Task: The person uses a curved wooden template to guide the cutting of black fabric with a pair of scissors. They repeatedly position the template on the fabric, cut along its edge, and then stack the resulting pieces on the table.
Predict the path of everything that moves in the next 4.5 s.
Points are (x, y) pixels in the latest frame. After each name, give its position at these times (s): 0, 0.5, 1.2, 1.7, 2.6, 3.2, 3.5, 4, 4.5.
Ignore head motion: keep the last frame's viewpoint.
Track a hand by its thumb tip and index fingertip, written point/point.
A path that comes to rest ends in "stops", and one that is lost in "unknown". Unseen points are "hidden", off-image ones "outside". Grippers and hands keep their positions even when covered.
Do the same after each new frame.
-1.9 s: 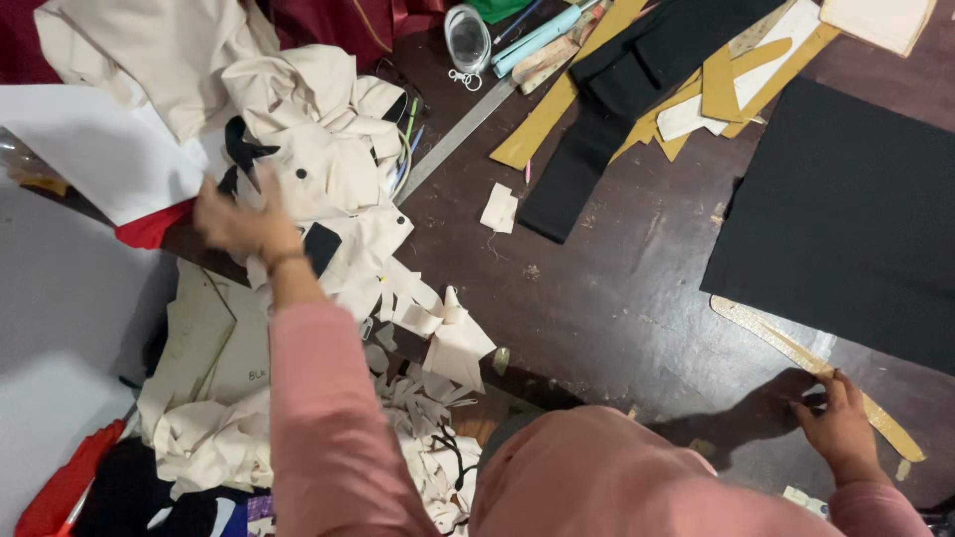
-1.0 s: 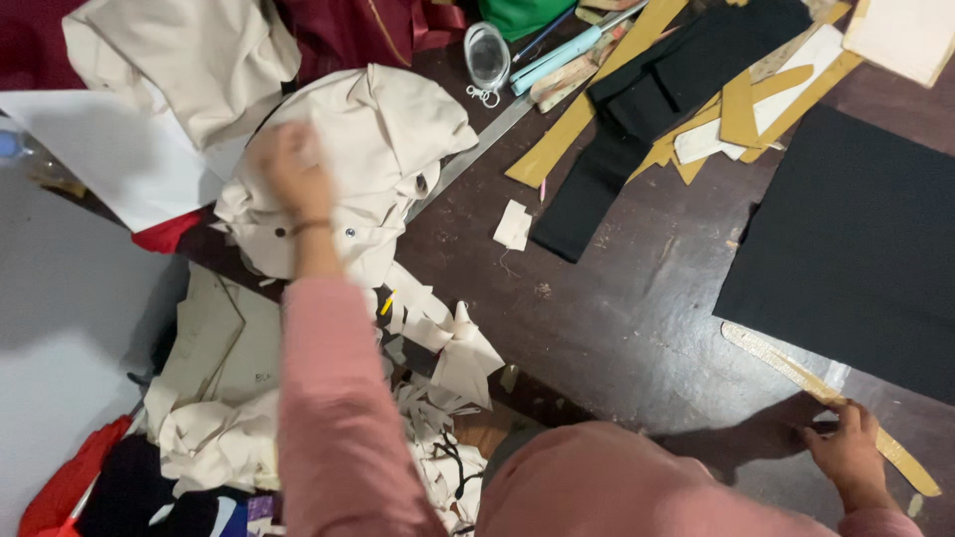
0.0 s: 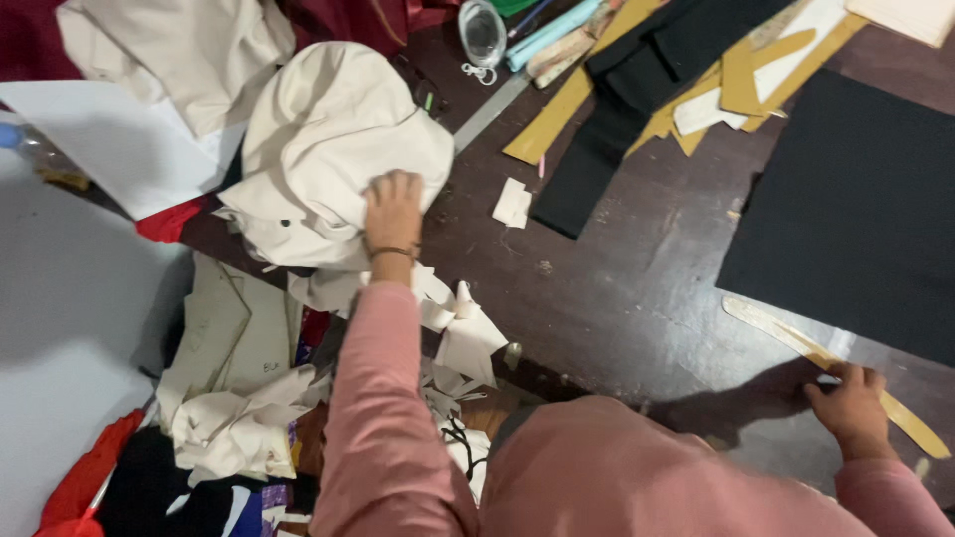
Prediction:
cream shirt with black trim: (331, 149) (332, 146) (332, 202) (336, 188) (344, 181) (358, 209) stops
curved wooden template: (839, 367) (839, 367) (839, 367) (839, 367) (839, 367) (839, 367) (839, 367) (839, 367) (871, 365)
left hand: (429, 222)/(411, 186) (361, 196)/(381, 169) (378, 329)/(376, 329) (434, 201)/(433, 187) (296, 252)/(273, 266) (99, 369)/(152, 333) (190, 421)/(223, 381) (668, 351)/(689, 341) (806, 305)/(825, 297)
right hand: (809, 397)/(835, 377) (807, 396)/(834, 376) (752, 376)/(761, 363) (734, 409)/(750, 378) (735, 402)/(747, 373) (741, 409)/(752, 364) (739, 408)/(753, 368) (819, 408)/(829, 397) (898, 418)/(910, 411)

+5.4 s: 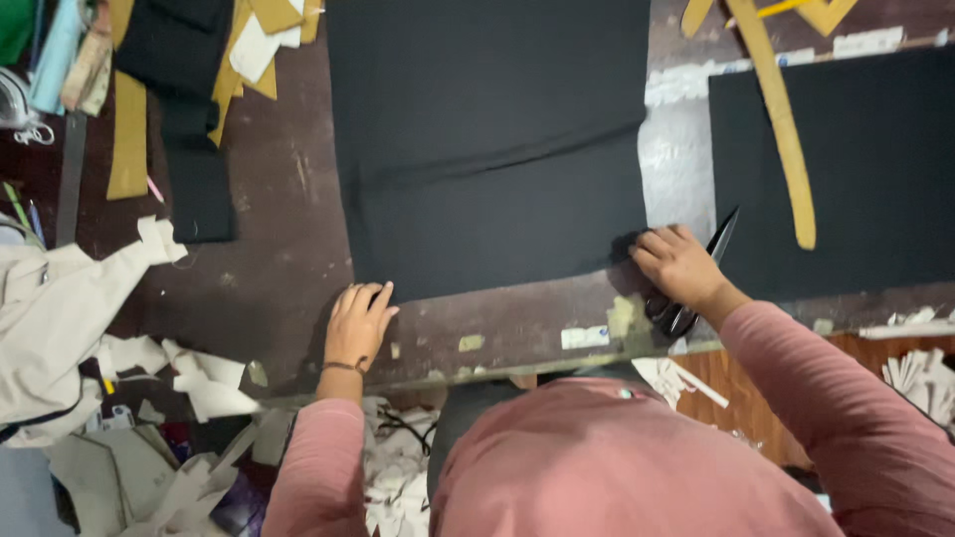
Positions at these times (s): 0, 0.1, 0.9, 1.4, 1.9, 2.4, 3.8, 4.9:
curved wooden template: (780, 112) (780, 112) (780, 112) (780, 112) (780, 112) (780, 112) (563, 212) (497, 285)
black fabric sheet: (492, 127) (493, 154) (490, 152) (487, 168) stops
left hand: (398, 317)/(392, 295) (394, 341)/(387, 316) (370, 328)/(371, 321) (358, 311)/(345, 304) (351, 296)/(343, 299) (351, 298)/(343, 300) (433, 353)/(426, 320) (385, 335)/(378, 313)
right hand: (636, 265)/(641, 264) (634, 296)/(642, 296) (639, 272)/(640, 259) (622, 291)/(629, 285) (625, 278)/(640, 276) (630, 276)/(642, 276) (600, 260)/(603, 231) (620, 315)/(614, 299)

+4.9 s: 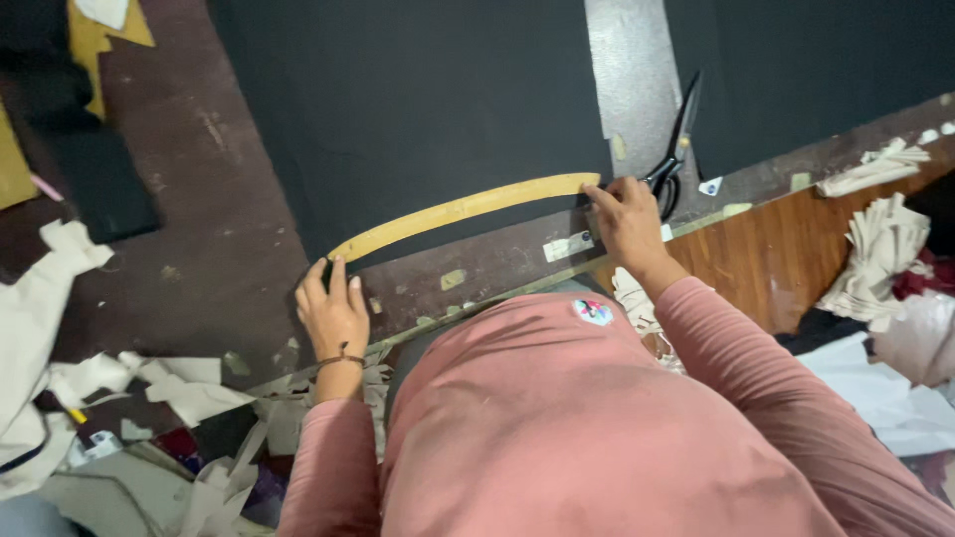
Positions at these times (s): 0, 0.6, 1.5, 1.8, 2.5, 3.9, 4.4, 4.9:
black fabric sheet: (418, 82) (425, 102) (419, 94) (421, 99) (427, 91) stops
black-handled scissors: (676, 152) (676, 152) (676, 152) (676, 152) (676, 152) (679, 161) (699, 130) (673, 123)
left hand: (356, 289)/(342, 268) (319, 241)/(316, 224) (315, 251)/(307, 247) (314, 251)/(305, 248) (318, 284)/(332, 258) (380, 311)/(380, 275) (581, 246)/(590, 209) (595, 221)/(597, 195)
right hand: (598, 214)/(588, 198) (616, 154)/(615, 138) (602, 156)/(606, 142) (604, 153)/(610, 148) (608, 190)/(597, 185) (649, 214)/(669, 206) (729, 171)/(729, 162) (713, 155)/(710, 137)

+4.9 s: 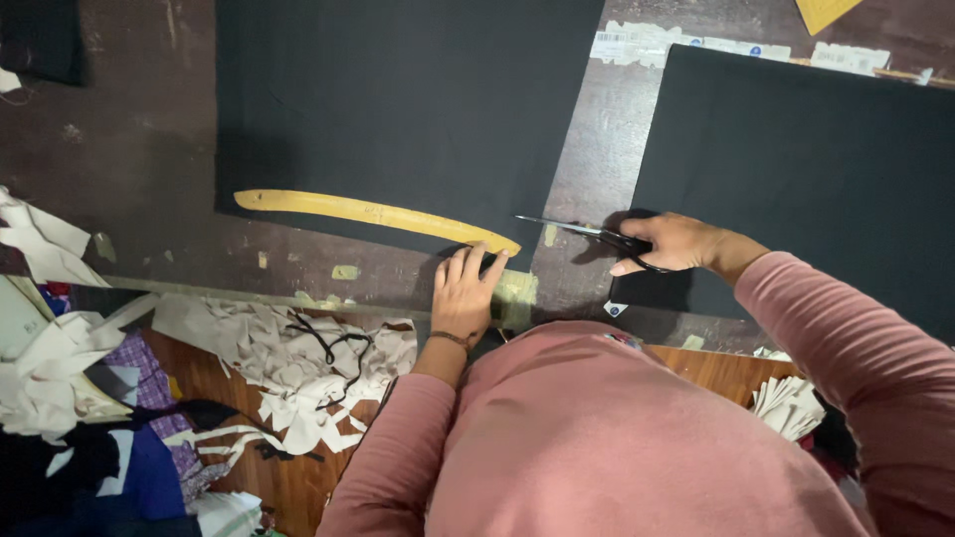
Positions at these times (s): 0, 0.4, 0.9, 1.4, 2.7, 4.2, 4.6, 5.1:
black-handled scissors: (600, 236) (594, 232) (610, 243) (593, 242) (571, 236) (507, 218) (478, 214) (475, 207)
left hand: (491, 285)/(506, 263) (492, 281)/(506, 261) (492, 279)/(507, 261) (492, 282)/(508, 262) (488, 281)/(500, 255) (422, 262)/(418, 233) (407, 258)/(403, 228) (408, 263)/(408, 229)
right hand: (616, 283)/(630, 263) (612, 278)/(630, 256) (626, 292)/(651, 272) (620, 290)/(624, 260) (591, 278)/(606, 257) (519, 262)/(543, 244) (493, 258)/(521, 238) (485, 250)/(509, 231)

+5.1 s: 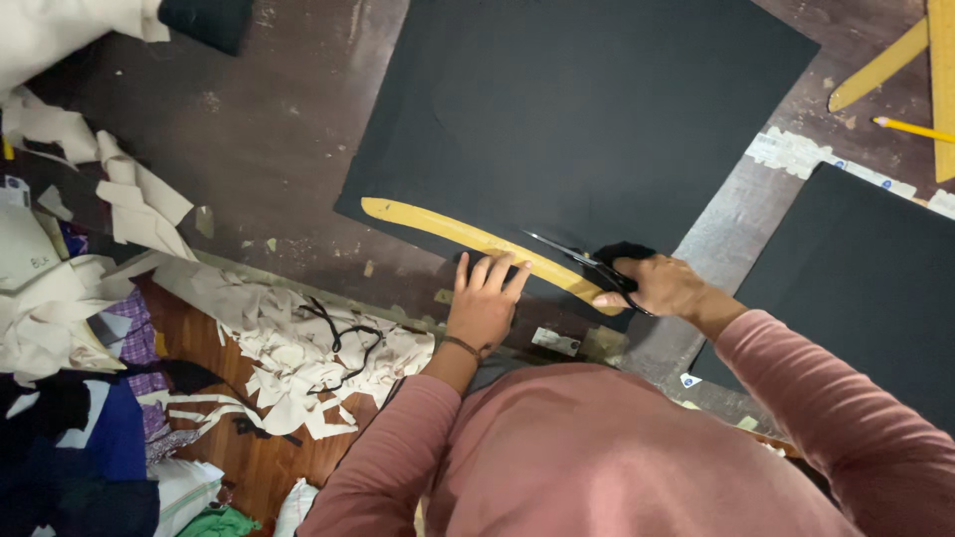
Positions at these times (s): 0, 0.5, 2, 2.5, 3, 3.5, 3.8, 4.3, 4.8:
curved wooden template: (495, 246) (495, 246) (495, 246) (495, 246) (495, 246) (500, 243) (519, 244) (577, 251) (574, 259)
black fabric sheet: (567, 131) (567, 131) (567, 131) (567, 131) (570, 102) (606, 40) outside stops
black-handled scissors: (592, 263) (550, 249) (469, 207) (433, 195) (483, 153) (632, 257) (719, 318) (512, 386) (364, 357)
black fabric strip: hidden hidden hidden hidden (477, 231) (497, 246) (518, 249) (573, 260) (559, 267)
left hand: (516, 302)/(530, 272) (513, 303)/(530, 270) (508, 297)/(523, 274) (508, 295)/(521, 273) (494, 295)/(506, 274) (456, 265)/(480, 257) (510, 276)/(532, 278) (494, 267)/(524, 272) (396, 291)/(401, 292)
right hand: (599, 308)/(618, 292) (556, 297)/(585, 279) (494, 253)/(495, 237) (447, 240)/(467, 227) (503, 212)/(527, 192) unknown

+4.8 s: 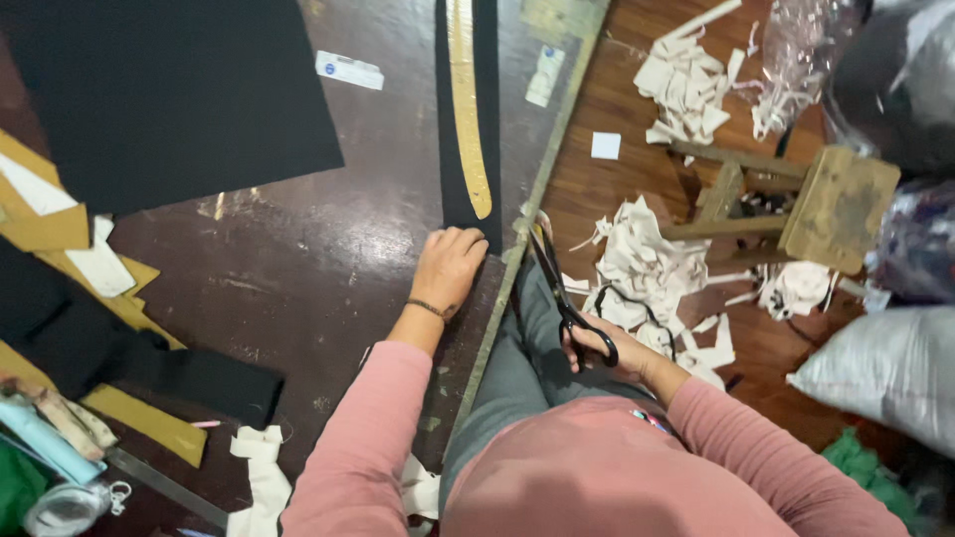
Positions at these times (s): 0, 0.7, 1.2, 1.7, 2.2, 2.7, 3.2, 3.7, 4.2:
black-handled scissors: (563, 298) (521, 317) (526, 308) (524, 308) (525, 275) (523, 251) (523, 238) (522, 207) (516, 178)
left hand: (482, 262)/(484, 257) (489, 254)/(483, 254) (512, 255)/(507, 211) (516, 257)/(504, 209) (517, 258)/(504, 209) (515, 259)/(502, 210) (503, 194)/(497, 153) (504, 178)/(489, 133) (502, 178)/(487, 131)
right hand: (571, 337)/(565, 350) (532, 353)/(518, 369) (543, 339)/(514, 355) (538, 338)/(516, 355) (542, 302)/(517, 324) (540, 277)/(518, 302) (540, 261)/(524, 290) (537, 234)/(521, 264) (531, 200)/(518, 229)

